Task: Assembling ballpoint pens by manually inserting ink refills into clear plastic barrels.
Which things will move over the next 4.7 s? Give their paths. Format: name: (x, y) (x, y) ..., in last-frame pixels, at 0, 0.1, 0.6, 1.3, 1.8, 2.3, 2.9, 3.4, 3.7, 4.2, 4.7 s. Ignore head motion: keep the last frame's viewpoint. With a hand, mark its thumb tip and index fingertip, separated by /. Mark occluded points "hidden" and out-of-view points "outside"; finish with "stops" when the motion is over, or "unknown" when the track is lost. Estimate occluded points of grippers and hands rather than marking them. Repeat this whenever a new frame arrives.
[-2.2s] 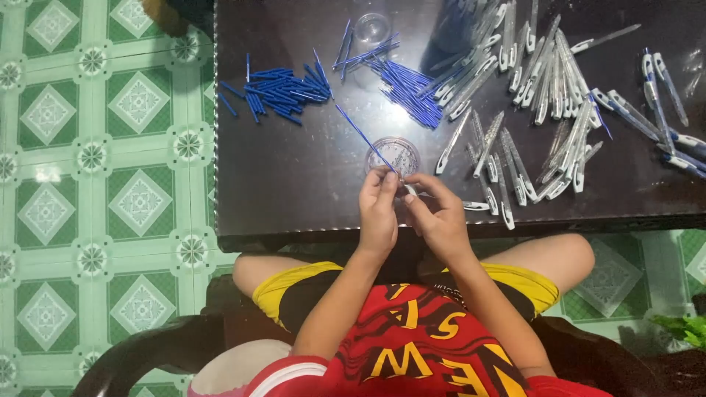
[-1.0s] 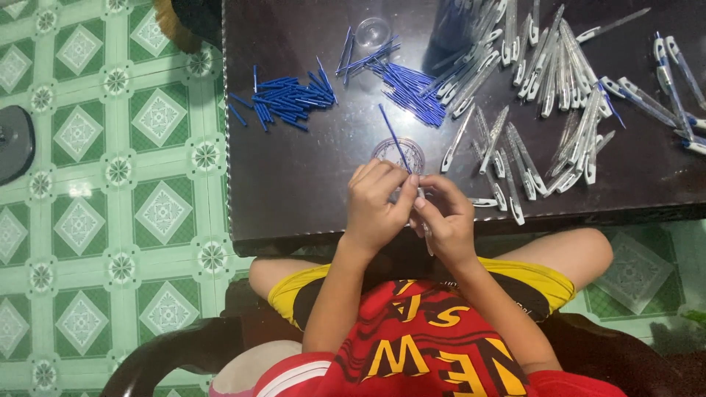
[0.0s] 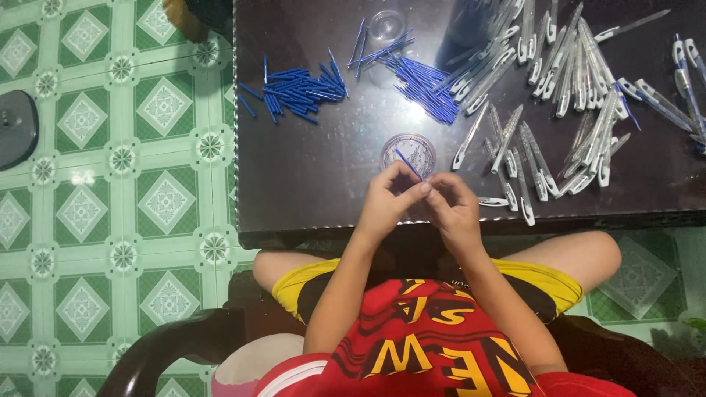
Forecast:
clear pen barrel with white clip: (438, 215) (435, 214) (440, 216) (429, 203) (448, 211) (453, 213) (452, 212) (452, 213) (454, 217) (456, 226) (461, 227)
thin blue ink refill: (416, 172) (414, 172) (433, 167) (396, 177) (399, 202) (402, 203) (404, 198) (402, 201) (404, 207) (404, 221) (407, 223)
short blue plastic tube: (306, 117) (306, 117) (311, 135) (319, 159) (333, 197) (338, 202) (336, 196) (336, 199) (339, 210) (349, 221) (343, 228)
left hand: (429, 186)/(420, 182) (426, 185)/(417, 183) (309, 116)/(301, 125) (321, 175)/(318, 171) (329, 204)/(328, 202) (321, 209)/(323, 205) (320, 204)/(322, 197) (319, 207)/(323, 201) (322, 216)/(329, 216) (335, 213)/(340, 210) (364, 227)/(333, 207)
right hand: (430, 185)/(432, 178) (426, 184)/(427, 179) (437, 179)/(441, 177) (408, 184)/(409, 183) (423, 208)/(422, 205) (428, 208)/(428, 206) (429, 202)/(427, 201) (427, 206)/(425, 204) (428, 213)/(424, 211) (431, 224)/(426, 221) (433, 225)/(433, 214)

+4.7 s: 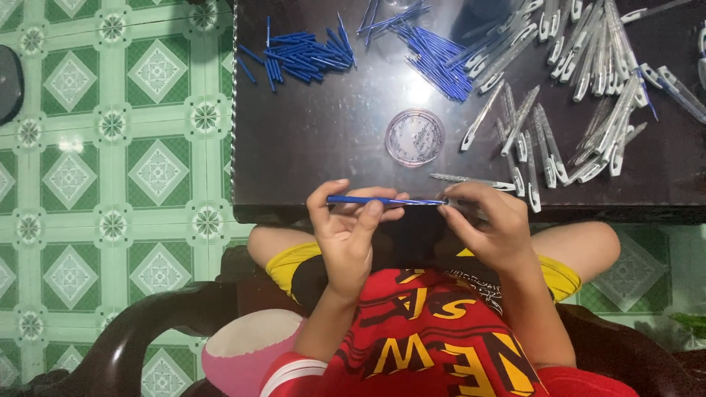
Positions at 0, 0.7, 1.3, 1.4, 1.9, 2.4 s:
clear pen barrel with white clip: (474, 210) (461, 218) (468, 217) (466, 215) (450, 218) (448, 217)
short blue plastic tube: (359, 200) (368, 197) (407, 201) (407, 202) (406, 199) hidden
left hand: (374, 203)/(342, 181) (383, 201)/(356, 176) (403, 205)/(389, 185) (400, 206)/(389, 187) (406, 196)/(402, 193) (404, 195)/(404, 192)
right hand: (444, 206)/(446, 195) (434, 217)/(427, 208) (450, 215)/(445, 199) (444, 213)/(443, 196) (443, 221)/(429, 211) (444, 225)/(432, 206)

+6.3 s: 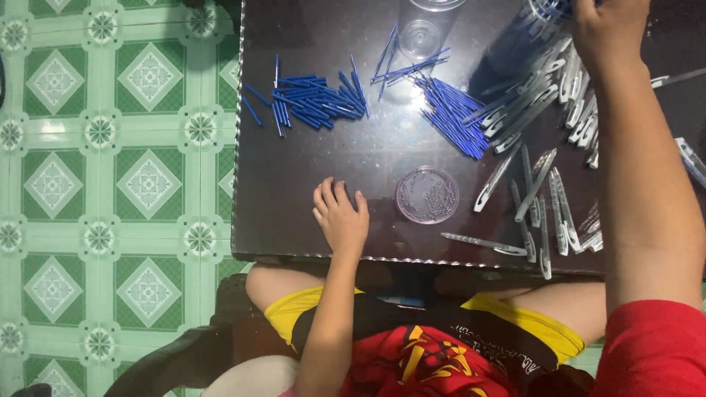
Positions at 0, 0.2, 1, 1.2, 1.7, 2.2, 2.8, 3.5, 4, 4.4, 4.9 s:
clear pen barrel with white clip: (536, 185) (536, 185) (628, 141) (591, 166) (515, 228) (473, 227) (463, 245) (461, 242) (474, 243) (471, 252) (445, 287)
left hand: (356, 194)/(343, 184) (355, 194)/(342, 185) (355, 195)/(342, 185) (357, 196)/(345, 186) (415, 189)/(412, 183) (422, 191)/(424, 187) (433, 218)/(446, 220) (428, 224)/(434, 223) (440, 221)/(448, 221) (442, 238)/(449, 228) (434, 261)/(427, 259)

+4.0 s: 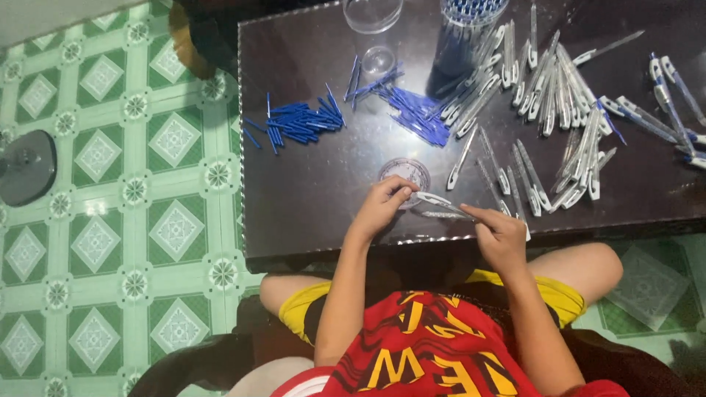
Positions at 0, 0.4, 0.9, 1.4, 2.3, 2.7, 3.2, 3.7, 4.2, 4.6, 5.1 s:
clear pen barrel with white clip: (446, 205) (445, 213) (432, 254) (427, 241) (440, 229) (495, 224) (477, 225) (470, 229) (470, 231) (455, 210) (441, 220)
thin blue ink refill: hidden hidden hidden hidden hidden hidden hidden hidden (413, 143) (396, 132) (381, 178)
left hand: (411, 189)/(419, 189) (415, 202)/(420, 193) (418, 232)/(412, 232) (416, 216)/(413, 218) (432, 210)/(428, 211) (393, 119)/(396, 113) (376, 141)/(380, 138) (383, 149)/(387, 145) (387, 144)/(393, 141) (407, 155)/(406, 157) (400, 187)/(401, 188)
right hand: (483, 226)/(461, 210) (480, 233)/(457, 214) (433, 260)/(417, 238) (418, 234)/(416, 222) (426, 217)/(429, 205) (489, 213)/(494, 196) (476, 210)/(469, 196) (466, 214)/(460, 199) (469, 218)/(462, 204) (447, 196)/(441, 181) (420, 214)/(412, 197)

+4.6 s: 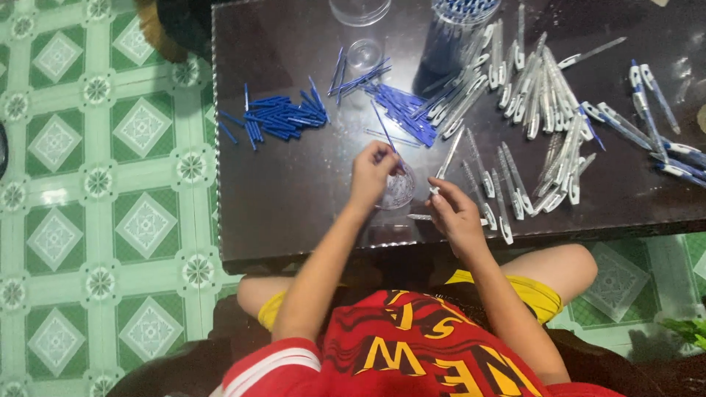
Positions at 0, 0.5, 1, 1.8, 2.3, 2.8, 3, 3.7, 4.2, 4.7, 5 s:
clear pen barrel with white clip: (442, 210) (429, 221) (425, 227) (413, 228) (410, 229) (400, 234) (399, 235) (396, 230) (452, 228) (429, 225) (402, 230)
thin blue ink refill: (385, 130) (370, 178) (383, 198) (375, 196) (381, 197) (378, 204) (377, 212) (380, 214) (444, 210) (417, 207) (376, 216)
short blue plastic tube: hidden hidden hidden (248, 143) (248, 143) (248, 143) (248, 143) (248, 143) (254, 132) (257, 159) (329, 211)
left hand: (396, 154)/(395, 155) (390, 187)/(390, 188) (397, 206)/(396, 202) (379, 192)/(379, 210) (391, 200)/(391, 193) (378, 204)/(368, 185) (357, 195)/(361, 198) (373, 206)/(374, 211) (259, 135)/(244, 136) (263, 165)/(264, 166) (321, 213)/(323, 205)
right hand: (435, 196)/(430, 180) (409, 215)/(402, 197) (410, 214)/(402, 203) (403, 221)/(397, 203) (397, 220)/(392, 205) (391, 227)/(387, 211) (392, 232)/(388, 211) (388, 220)/(383, 208) (444, 218)/(442, 204) (419, 219)/(416, 205) (384, 225)/(375, 211)

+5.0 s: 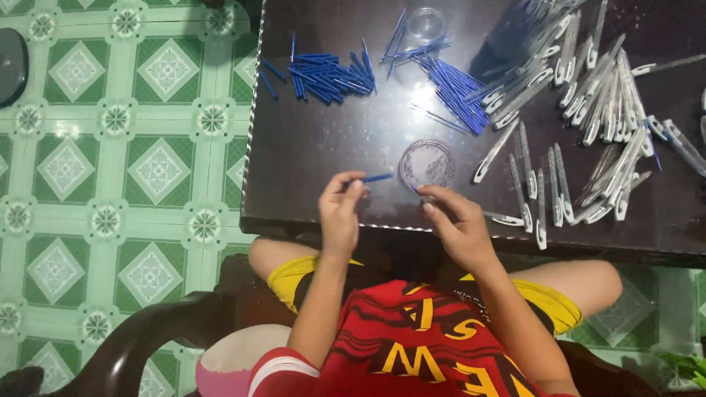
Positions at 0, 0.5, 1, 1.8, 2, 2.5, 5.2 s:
clear pen barrel with white clip: (443, 213) (449, 216) (451, 219) (454, 223) (453, 222) (441, 227) hidden
thin blue ink refill: (418, 193) (419, 199) (418, 202) (420, 209) (420, 208) hidden hidden
short blue plastic tube: (373, 179) (395, 196) (398, 200) (397, 204) (395, 202) (394, 211) hidden
left hand: (358, 181)/(361, 173) (375, 190)/(382, 189) (380, 191)/(389, 191) (383, 192)/(391, 197) (379, 190)/(386, 196) (381, 192)/(380, 201) (339, 148)/(333, 144)
right hand: (425, 204)/(417, 188) (430, 215)/(419, 200) (433, 215)/(420, 199) (435, 221)/(422, 208) (435, 221)/(422, 210) (421, 224)/(409, 211) unknown

